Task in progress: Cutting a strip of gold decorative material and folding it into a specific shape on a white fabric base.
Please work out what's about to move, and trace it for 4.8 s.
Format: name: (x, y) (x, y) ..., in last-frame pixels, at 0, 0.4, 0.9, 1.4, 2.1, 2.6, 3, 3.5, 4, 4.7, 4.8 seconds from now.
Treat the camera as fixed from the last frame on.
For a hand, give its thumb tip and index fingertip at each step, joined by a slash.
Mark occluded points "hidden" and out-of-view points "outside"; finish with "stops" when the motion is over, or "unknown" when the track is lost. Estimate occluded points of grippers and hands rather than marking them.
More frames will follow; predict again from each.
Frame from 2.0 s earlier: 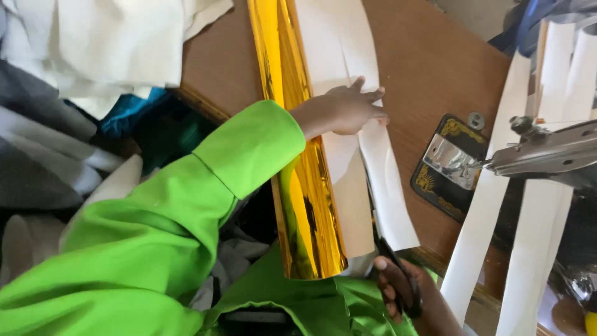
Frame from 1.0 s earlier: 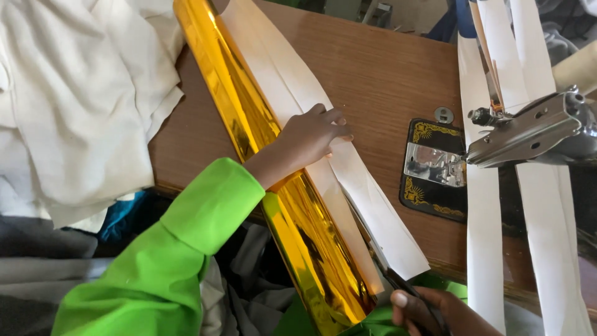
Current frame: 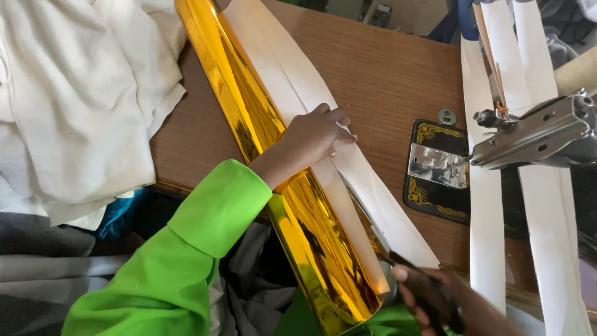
black-handled scissors: (396, 259) (387, 254) (374, 243) (365, 224) (362, 226) (359, 223) (359, 202) (350, 188) (338, 161) stops
long white strip: (343, 147) (345, 149) (342, 148) (342, 149) (339, 142) (337, 141) (339, 139) (337, 139) (342, 139) (335, 138) (333, 138)
left hand: (328, 146)/(351, 142) (327, 146)/(352, 142) (313, 134)/(352, 142) (311, 135)/(352, 141) (308, 95)/(329, 88) (302, 93)/(323, 77) (299, 92)/(322, 77) (300, 93)/(321, 78) (298, 92)/(321, 78) (287, 49)/(297, 44) (283, 63)/(289, 45)
right hand: (401, 276)/(404, 299) (392, 261)/(395, 293) (370, 256)/(382, 281) (363, 230)/(371, 262) (354, 233)/(357, 257) (354, 230)/(360, 258) (354, 209)/(357, 238) (343, 196)/(356, 221) (332, 165)/(344, 199) (328, 171)/(345, 195) (328, 171)/(345, 195)

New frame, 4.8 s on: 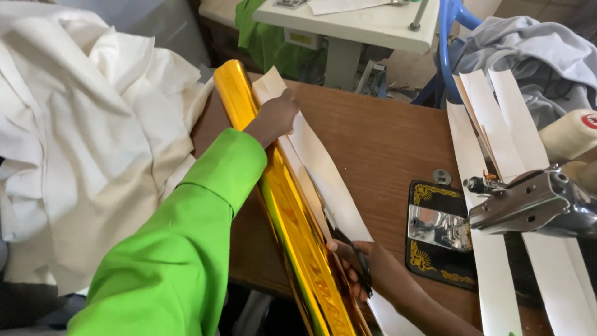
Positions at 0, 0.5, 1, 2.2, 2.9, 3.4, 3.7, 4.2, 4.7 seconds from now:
black-handled scissors: (337, 233) (339, 234) (339, 235) (330, 209) (318, 184) (316, 185) (312, 174) (314, 178) (317, 197)
long white strip: (336, 196) (331, 193) (333, 194) (339, 188) (339, 182) (335, 181) (335, 175) (334, 175) (335, 192)
left hand: (286, 130)/(291, 115) (278, 116)/(299, 105) (297, 105)/(286, 106) (278, 116)/(298, 107) (288, 126)/(283, 106) (288, 126)/(282, 105) (285, 120)/(290, 106) (282, 104)/(289, 97) (280, 121)/(291, 116)
right hand: (328, 242)/(346, 265) (328, 241)/(351, 271) (328, 243)/(346, 267) (325, 217)/(339, 238) (306, 187)/(325, 215) (307, 194)/(324, 217) (297, 176)/(319, 202) (299, 183)/(319, 202) (305, 204)/(324, 223)

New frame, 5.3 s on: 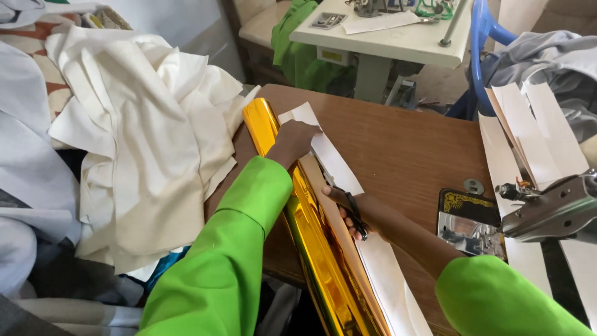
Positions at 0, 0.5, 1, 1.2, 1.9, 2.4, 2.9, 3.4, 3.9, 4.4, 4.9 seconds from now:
black-handled scissors: (336, 189) (334, 193) (333, 195) (334, 193) (332, 194) (324, 169) (321, 173) (322, 177) (322, 176) (313, 156) (312, 147)
long white strip: (368, 233) (362, 230) (356, 222) (356, 221) (356, 215) (359, 213) (355, 214) (356, 207) (355, 207) (355, 212) (355, 212)
left hand: (309, 139)/(319, 132) (306, 128)/(319, 125) (302, 115)/(318, 112) (305, 121)/(317, 112) (301, 128)/(310, 114) (304, 128)/(308, 113) (303, 123)/(308, 114) (299, 122)/(302, 101) (295, 108)/(296, 110) (295, 107)/(300, 118) (290, 109)/(301, 119)
right hand: (323, 190)/(342, 217) (319, 194)/(335, 215) (324, 197)/(337, 217) (322, 198)/(336, 217) (315, 194)/(338, 215) (311, 165)/(328, 197) (308, 172)/(323, 197) (308, 175)/(323, 199) (310, 175)/(326, 199) (300, 151)/(315, 179) (298, 140)/(314, 169)

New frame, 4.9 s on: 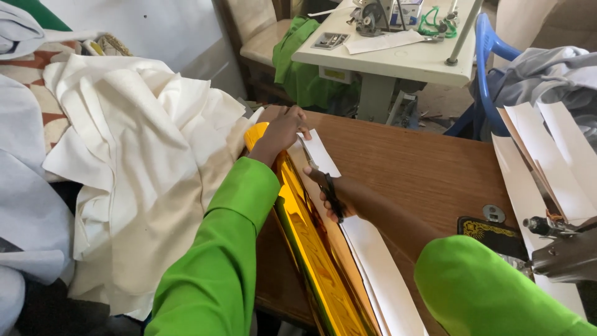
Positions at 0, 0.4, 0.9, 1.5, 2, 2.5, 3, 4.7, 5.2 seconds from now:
gold foil roll: (305, 238) (305, 238) (305, 238) (305, 238) (323, 269) (217, 266) outside outside hidden
black-handled scissors: (317, 174) (316, 170) (309, 161) (435, 211) (442, 221) stops
long white strip: (364, 240) (362, 241) (363, 240) (363, 244) (372, 262) (424, 289) (430, 307) (421, 272) (418, 272)
left hand: (293, 132)/(304, 143) (293, 132)/(305, 141) (293, 133)/(306, 141) (296, 139)/(309, 137) (338, 234)/(267, 210) (216, 241)/(157, 206) outside outside/(583, 324) outside
right hand: (303, 169)/(321, 199) (301, 169)/(318, 189) (298, 162)/(311, 180) (442, 245)/(451, 249) (372, 286)/(395, 272) (399, 295)/(406, 284) (428, 305)/(431, 297) (419, 298)/(423, 287) (416, 298)/(419, 281)

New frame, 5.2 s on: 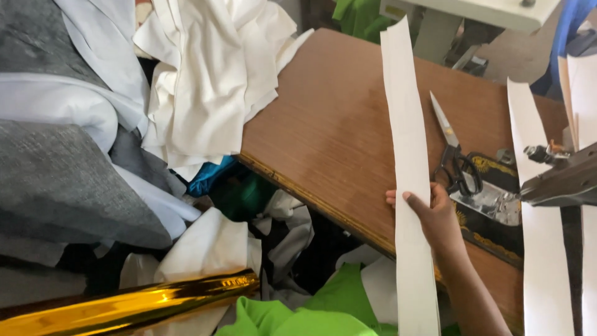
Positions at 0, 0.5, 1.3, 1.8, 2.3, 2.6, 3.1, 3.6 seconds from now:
gold foil roll: (126, 308) (322, 285) stops
long white strip: (412, 177) (419, 190) (493, 190) (570, 264) outside outside outside hidden
long white strip: hidden (395, 146) (367, 186) (369, 213) (401, 238) (443, 268) (463, 281) (462, 277)
bundle of white strips: (588, 149) (588, 149) (588, 149) (588, 149) (588, 149) (588, 149) outside outside
left hand: (441, 268)/(467, 256) (378, 193)/(374, 181) (375, 172)/(387, 167) (378, 201)/(386, 193) (419, 247)/(425, 235) (475, 299)/(481, 298) (501, 324)/(508, 327) (492, 324)/(521, 327)
right hand: (403, 195)/(412, 187) (395, 188)/(394, 190) (472, 242)/(462, 243) unknown

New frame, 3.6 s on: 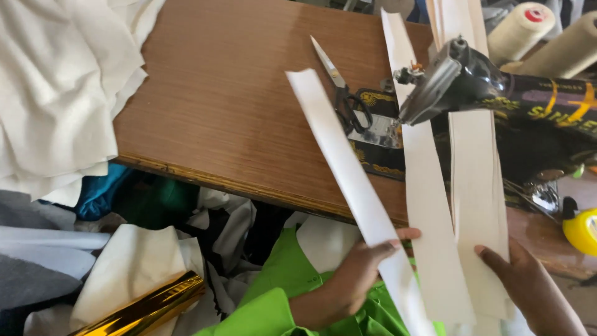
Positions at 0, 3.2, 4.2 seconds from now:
long white strip: (368, 210) (329, 262) hidden
bundle of white strips: (476, 168) hidden (277, 248)
left hand: (397, 243)/(420, 235) (388, 332)/(390, 284) (246, 211)/(239, 193)

